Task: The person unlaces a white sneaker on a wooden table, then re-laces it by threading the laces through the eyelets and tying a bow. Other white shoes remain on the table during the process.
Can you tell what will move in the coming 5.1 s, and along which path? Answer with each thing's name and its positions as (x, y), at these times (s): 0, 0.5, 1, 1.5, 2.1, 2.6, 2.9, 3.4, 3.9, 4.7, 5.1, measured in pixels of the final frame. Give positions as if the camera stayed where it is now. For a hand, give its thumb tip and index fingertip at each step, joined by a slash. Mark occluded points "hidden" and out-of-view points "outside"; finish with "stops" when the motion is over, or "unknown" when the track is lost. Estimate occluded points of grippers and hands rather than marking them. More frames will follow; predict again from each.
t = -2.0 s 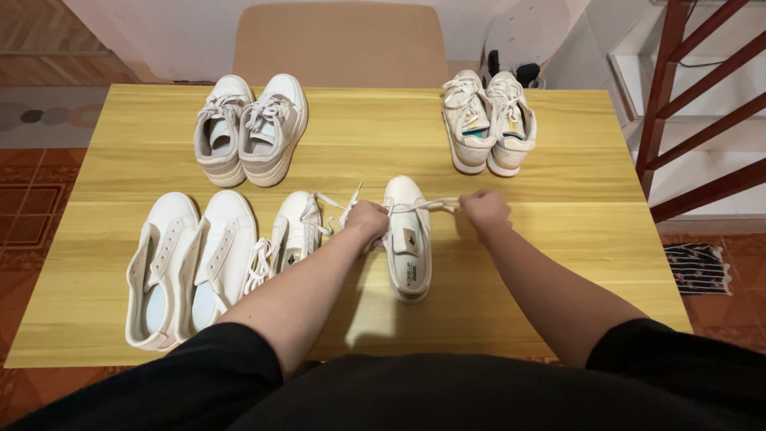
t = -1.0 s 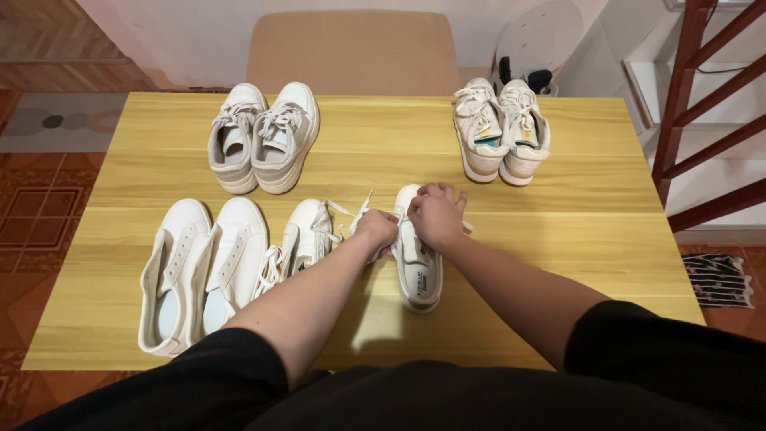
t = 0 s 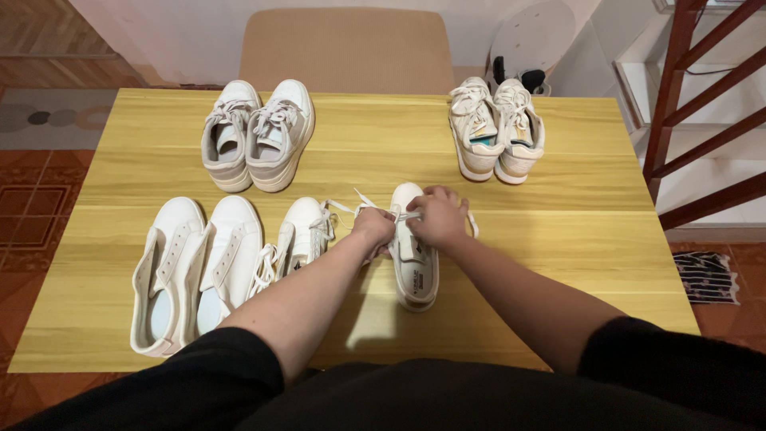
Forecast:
white shoelace: (408, 215) (408, 216) (443, 212) (469, 220) (432, 211) (430, 208) (432, 209) (424, 213) (402, 209) (420, 212) (414, 207)
left hand: (392, 228)/(398, 224) (390, 228)/(398, 222) (391, 229)/(399, 225) (390, 230)/(397, 225) (392, 213)/(390, 202) (413, 238)/(416, 222) (411, 227)/(420, 213) (406, 213)/(408, 211) (379, 206)/(386, 209) (411, 215)/(408, 200) (402, 201)/(406, 202)
right hand: (411, 226)/(412, 212) (418, 210)/(420, 208) (473, 208)/(477, 206) (510, 207)/(513, 209) (434, 212)/(447, 219) (434, 222)/(437, 226) stops

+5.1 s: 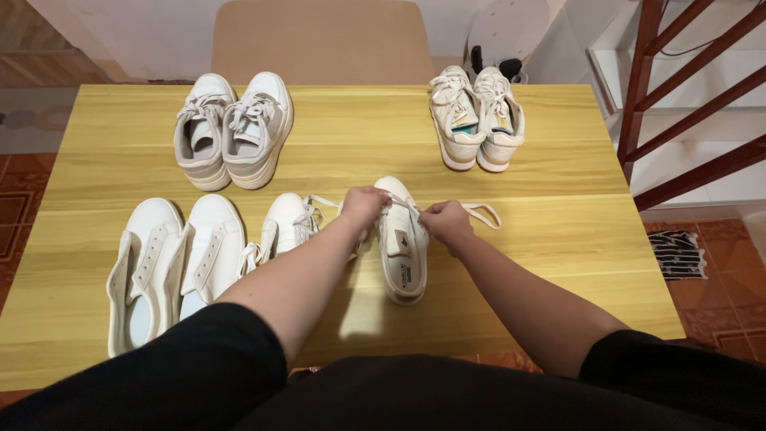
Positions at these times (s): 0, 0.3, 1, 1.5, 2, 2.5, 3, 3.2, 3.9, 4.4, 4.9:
white shoelace: (397, 201) (373, 197) (402, 206) (393, 201) (355, 202) (403, 203) (403, 205) (391, 201) (367, 205) (402, 200) (401, 204)
left hand: (386, 196)/(390, 197) (346, 191)/(356, 188) (387, 209)/(390, 202) (371, 192)/(374, 194) (323, 186)/(320, 190) (393, 200)/(396, 198) (389, 200)/(390, 201) (374, 194)/(375, 195) (340, 199)/(337, 197) (389, 198)/(393, 193) (390, 197)/(390, 198)

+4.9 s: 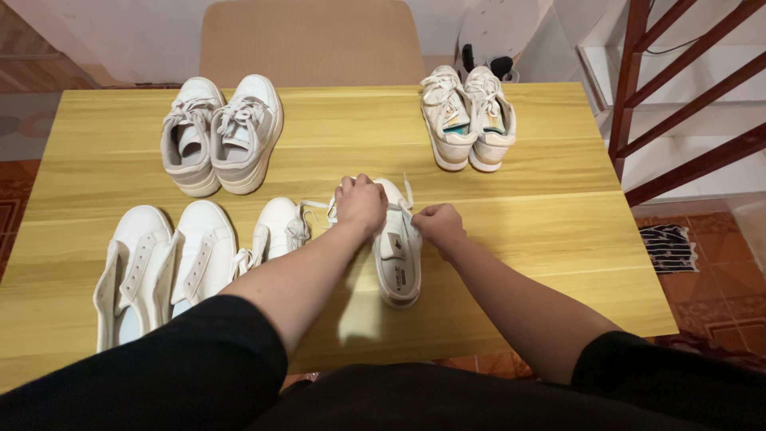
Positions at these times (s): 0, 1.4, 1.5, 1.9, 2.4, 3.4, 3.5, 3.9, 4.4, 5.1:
white shoelace: (394, 206) (334, 204) (337, 202) (327, 200) (332, 203) (377, 196) (377, 195) (350, 201) (359, 199) (374, 199)
left hand: (382, 199)/(382, 200) (316, 195)/(311, 194) (327, 197)/(312, 183) (383, 232)/(364, 228) (370, 235)/(371, 234) stops
right hand: (413, 221)/(415, 225) (413, 220)/(416, 223) (412, 220)/(416, 223) (411, 219)/(415, 223) (391, 219)/(388, 206) (443, 195)/(449, 198) (449, 198)/(456, 199) (386, 218)/(384, 205) (412, 205)/(416, 203) (421, 208)/(428, 191)

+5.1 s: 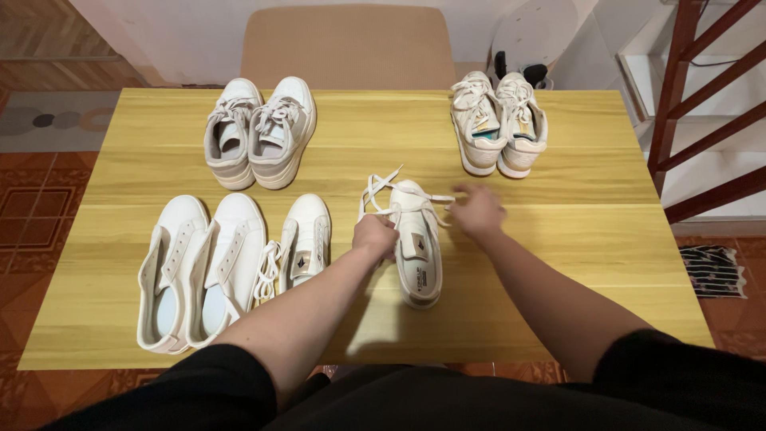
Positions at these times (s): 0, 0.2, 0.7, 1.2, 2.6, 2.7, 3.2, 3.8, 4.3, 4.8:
white shoelace: (402, 198) (390, 198) (394, 198) (425, 200) (430, 205) (430, 205) (436, 208) (437, 194) (401, 192) (397, 192)
left hand: (395, 235)/(395, 230) (397, 233)/(397, 230) (401, 230)/(378, 222) (399, 231)/(357, 221) (397, 231)/(394, 224) (397, 231)/(394, 224) (390, 228)/(392, 223) (412, 166)/(417, 163) (385, 185)/(376, 169) (392, 191)/(392, 169)
right hand: (449, 208)/(456, 192) (417, 215)/(419, 202) (434, 202)/(436, 202) (488, 194)/(494, 197) (477, 212)/(481, 211) (481, 214)/(484, 216) (500, 212)/(507, 214) (440, 171)/(436, 167) (420, 203)/(421, 181) (420, 205)/(423, 200)

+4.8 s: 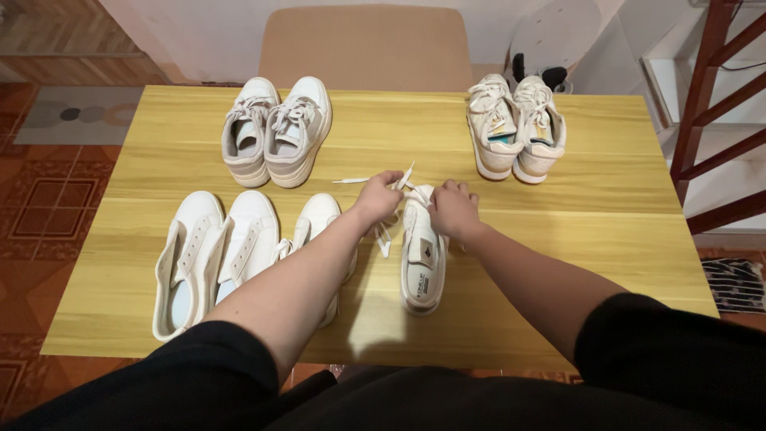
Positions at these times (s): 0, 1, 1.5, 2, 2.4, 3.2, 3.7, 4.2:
white shoelace: (407, 195) (436, 151) (423, 156) (428, 185) (436, 198) (417, 200) (439, 216) (443, 236)
left hand: (401, 194)/(402, 172) (421, 148)/(434, 159) (380, 125)/(394, 152) (383, 117)/(399, 132) (408, 143)/(421, 153) (403, 148)/(413, 158) (430, 179)/(437, 185) (429, 216)/(420, 221)
right hand: (429, 208)/(432, 204) (479, 113)/(477, 114) (492, 163)/(486, 166) (459, 195)/(448, 191) (441, 172)/(405, 186) (474, 200)/(463, 205) (428, 199)/(426, 187) (435, 240)/(431, 221)

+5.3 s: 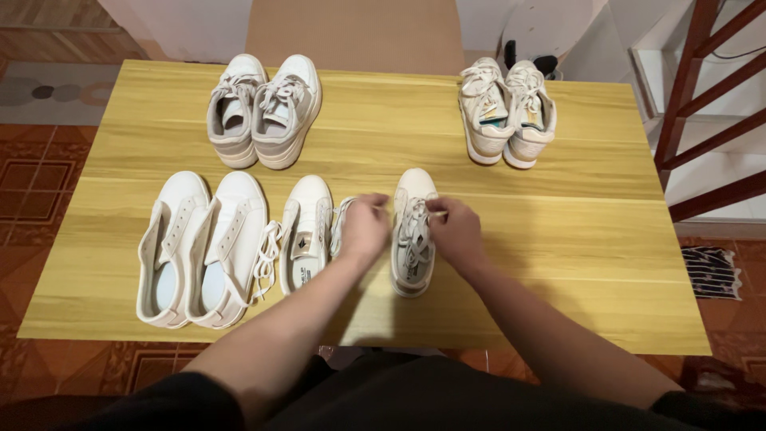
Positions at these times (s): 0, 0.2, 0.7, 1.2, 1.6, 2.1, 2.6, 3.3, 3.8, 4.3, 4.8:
white sneaker with tan tongue label: (414, 232) (414, 232) (414, 232) (414, 232) (414, 232) (414, 232) (414, 232) (416, 233) (415, 221) (417, 198) (418, 193)
white sneaker with tan tongue label: (305, 236) (305, 236) (305, 236) (305, 236) (305, 236) (305, 236) (292, 245) (302, 244) (359, 211) (373, 184) (372, 176)
white shoelace: (414, 230) (414, 230) (414, 230) (414, 230) (414, 230) (414, 230) (414, 230) (414, 230) (413, 210) (414, 179) (414, 166)
white shoelace: (341, 221) (341, 221) (364, 227) (370, 227) (367, 221) (324, 219) (317, 242) (311, 243) (363, 219) (377, 200) (378, 197)
left hand: (381, 209)/(385, 199) (345, 200)/(344, 192) (357, 183)/(363, 197) (372, 191)/(375, 211) (368, 190)/(376, 204) (312, 183)/(324, 206) (305, 229)/(302, 214) (296, 253)/(285, 222) (341, 220)/(335, 193) (360, 197)/(354, 175) (364, 217)/(362, 181)
right hand: (432, 217)/(427, 205) (403, 197)/(401, 189) (375, 192)/(378, 205) (383, 195)/(366, 202) (380, 190)/(359, 194) (337, 185)/(308, 195) (319, 225)/(305, 234) (429, 241)/(451, 206) (432, 234)/(438, 200) (434, 214)/(440, 180) (454, 185)/(431, 183)

